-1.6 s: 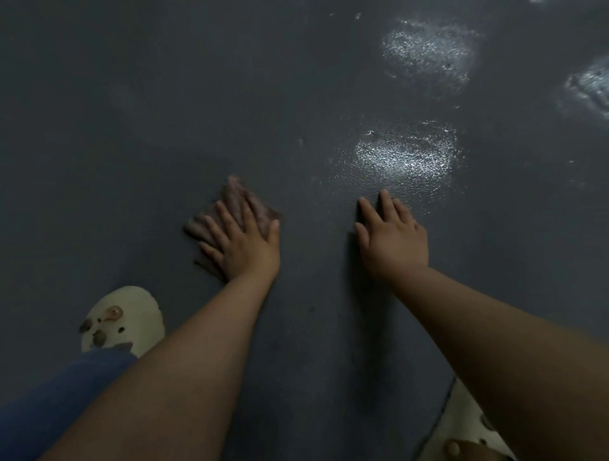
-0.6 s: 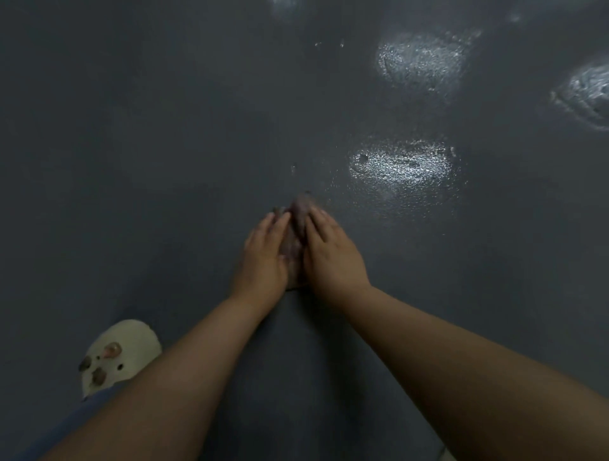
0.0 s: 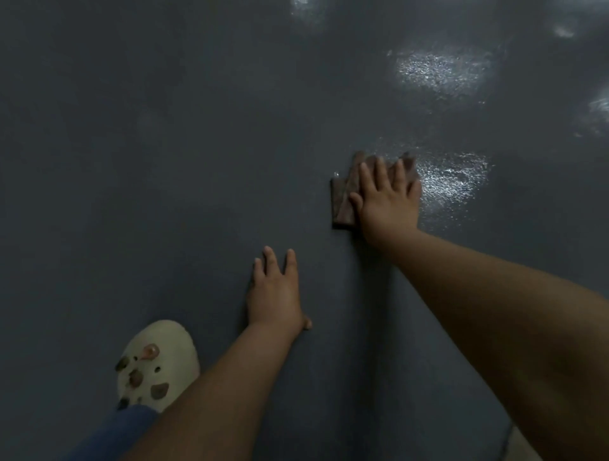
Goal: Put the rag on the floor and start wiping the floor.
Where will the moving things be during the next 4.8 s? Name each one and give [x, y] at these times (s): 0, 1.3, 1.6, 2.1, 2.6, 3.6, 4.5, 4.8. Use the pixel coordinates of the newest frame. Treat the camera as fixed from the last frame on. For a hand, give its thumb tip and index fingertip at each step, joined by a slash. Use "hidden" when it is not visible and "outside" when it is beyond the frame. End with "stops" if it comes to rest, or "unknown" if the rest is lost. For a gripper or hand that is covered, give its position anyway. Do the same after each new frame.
brown cloth rag: [373, 192] [376, 187] [447, 174] [527, 252] [466, 261] [480, 266] [531, 309] [542, 310]
left hand: [312, 318]/[287, 243] [387, 269]/[346, 206] [416, 291]/[388, 222] [422, 318]/[402, 245] [377, 350]/[360, 290] [389, 374]/[362, 293] [533, 378]/[493, 306] [520, 385]/[491, 311]
right hand: [352, 191]/[364, 161] [339, 199]/[335, 169] [410, 172]/[419, 141] [481, 231]/[522, 210] [452, 292]/[450, 266] [439, 280]/[451, 239] [551, 359]/[524, 303] [543, 348]/[530, 300]

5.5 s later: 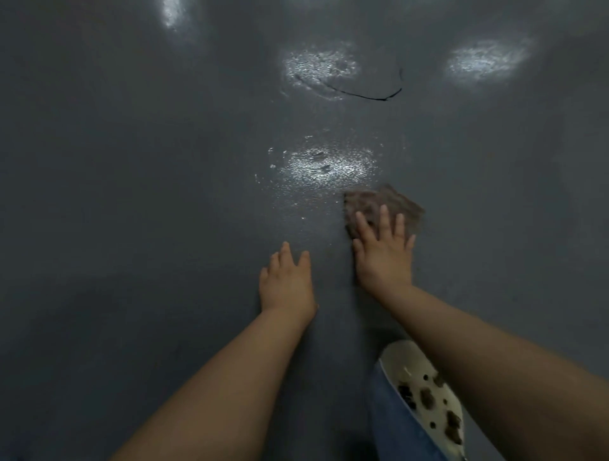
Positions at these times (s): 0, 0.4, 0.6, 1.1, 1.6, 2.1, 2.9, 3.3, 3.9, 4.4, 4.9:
brown cloth rag: [382, 221] [403, 238] [474, 241] [485, 251] [464, 264] [514, 308] [483, 298] [564, 357] [498, 355] [484, 362] [456, 331]
left hand: [314, 293]/[304, 243] [343, 294]/[328, 243] [374, 301]/[370, 243] [407, 307]/[399, 247] [443, 323]/[444, 270] [461, 330]/[454, 278] [449, 334]/[452, 284] [444, 347]/[444, 294] [451, 391]/[461, 301] [476, 361]/[471, 301] [511, 363]/[487, 307]
right hand: [354, 240]/[355, 213] [397, 274]/[388, 257] [451, 260]/[458, 232] [472, 279]/[465, 255] [469, 301]/[453, 282] [487, 330]/[486, 305] [467, 329]/[461, 297] [519, 362]/[546, 341] [492, 385]/[475, 373] [520, 360]/[493, 336] [533, 350]/[512, 329]

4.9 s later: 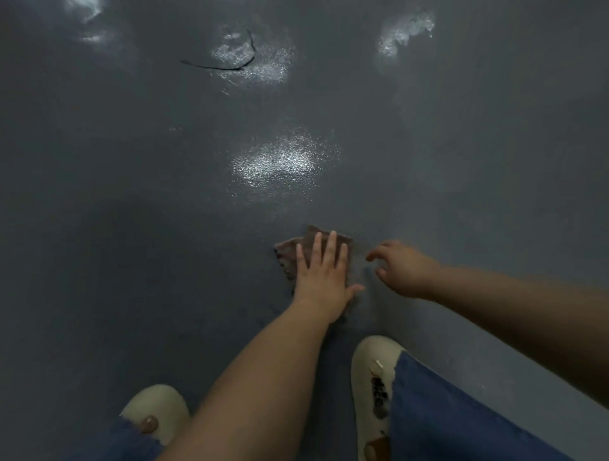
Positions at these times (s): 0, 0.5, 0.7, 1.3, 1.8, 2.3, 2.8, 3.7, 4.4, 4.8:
brown cloth rag: [316, 265] [244, 240] [224, 238] [195, 228] [279, 244] [147, 201] [265, 283] [191, 320] [211, 296] [211, 277]
left hand: [359, 281]/[342, 239] [279, 245]/[261, 208] [258, 230]/[229, 204] [226, 230]/[207, 199] [302, 258]/[308, 223] [175, 191]/[142, 175] [286, 301]/[287, 258] [189, 308]/[187, 302] [211, 279]/[195, 243] [250, 281]/[223, 238]
right hand: [374, 265]/[365, 254] [333, 282]/[323, 268] [327, 261]/[325, 250] [316, 257]/[324, 246] [317, 257]/[326, 248] [317, 260]/[327, 247] [318, 266]/[324, 242] [220, 321]/[228, 318] [267, 282]/[277, 258] [257, 280]/[274, 259]

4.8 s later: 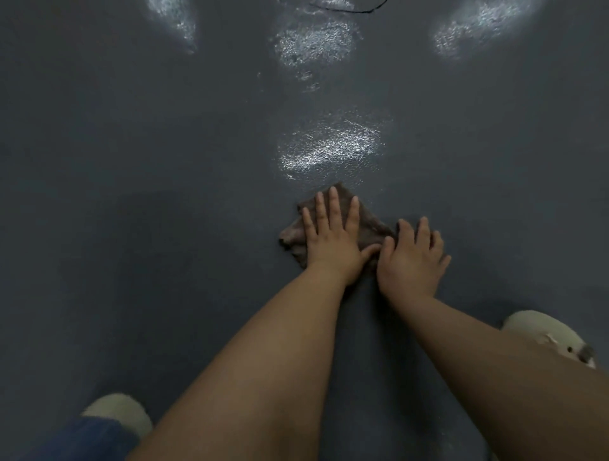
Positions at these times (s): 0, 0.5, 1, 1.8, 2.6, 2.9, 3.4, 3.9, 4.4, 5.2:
brown cloth rag: [335, 231] [292, 231] [251, 228] [198, 258] [196, 201] [99, 242] [111, 296] [25, 340] [13, 351] [98, 276]
left hand: [378, 239]/[351, 192] [333, 228]/[306, 190] [283, 232]/[272, 192] [220, 262]/[214, 226] [220, 207]/[215, 174] [122, 233]/[100, 210] [139, 299]/[128, 263] [58, 367]/[37, 302] [56, 355]/[32, 289] [136, 272]/[118, 231]
right hand: [389, 238]/[403, 219] [395, 237]/[403, 218] [377, 238]/[395, 219] [279, 241]/[290, 219] [258, 254]/[268, 225] [257, 255]/[266, 225] [222, 285]/[237, 255] [91, 355]/[125, 313] [91, 357]/[123, 311] [127, 279]/[152, 254]

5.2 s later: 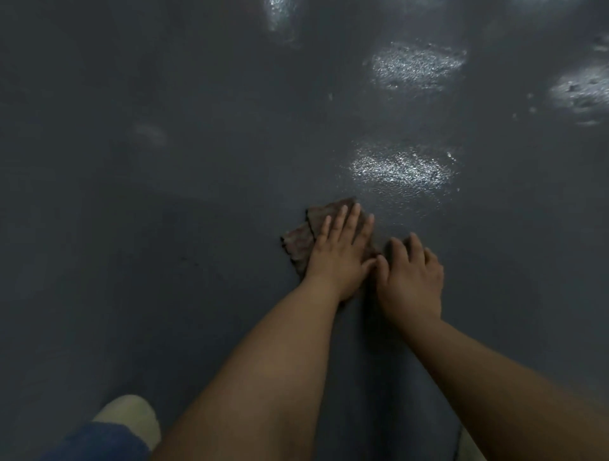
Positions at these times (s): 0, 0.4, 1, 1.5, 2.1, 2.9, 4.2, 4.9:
brown cloth rag: [332, 245] [259, 244] [203, 245] [168, 210] [163, 174] [208, 266] [108, 330] [145, 308]
left hand: [376, 252]/[368, 208] [309, 245]/[287, 210] [241, 245]/[219, 216] [196, 209]/[183, 180] [190, 169]/[179, 144] [240, 273]/[233, 238] [130, 311]/[101, 299] [174, 296]/[149, 276]
right hand: [378, 258]/[392, 240] [352, 254]/[368, 235] [298, 244]/[309, 222] [259, 232]/[270, 213] [259, 237]/[271, 210] [256, 260]/[267, 230] [274, 305]/[276, 271] [275, 301]/[275, 272]

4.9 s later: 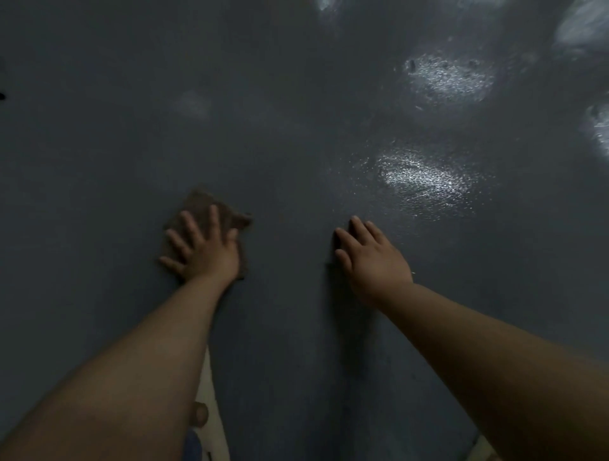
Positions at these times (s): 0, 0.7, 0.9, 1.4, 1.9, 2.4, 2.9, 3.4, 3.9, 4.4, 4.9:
brown cloth rag: [205, 237] [361, 280] [378, 287] [388, 292] [515, 292] [460, 277] [432, 232] [549, 273] [346, 283] [528, 299] [514, 332]
left hand: [232, 230]/[211, 208] [404, 303]/[392, 274] [398, 316]/[407, 271] [360, 333]/[355, 259] [390, 345]/[395, 273] [395, 354]/[395, 276] [394, 350]/[395, 275] [401, 352]/[397, 274] [345, 270]/[344, 245] [459, 332]/[454, 283] [472, 371]/[466, 303]
right hand: [337, 246]/[336, 221] [387, 239]/[386, 227] [404, 245]/[409, 220] [352, 300]/[362, 255] [479, 280]/[503, 253] [433, 283]/[433, 250] [398, 231]/[402, 200] [521, 251]/[548, 234] [316, 304]/[320, 258] [498, 288]/[513, 260] [491, 342]/[481, 302]

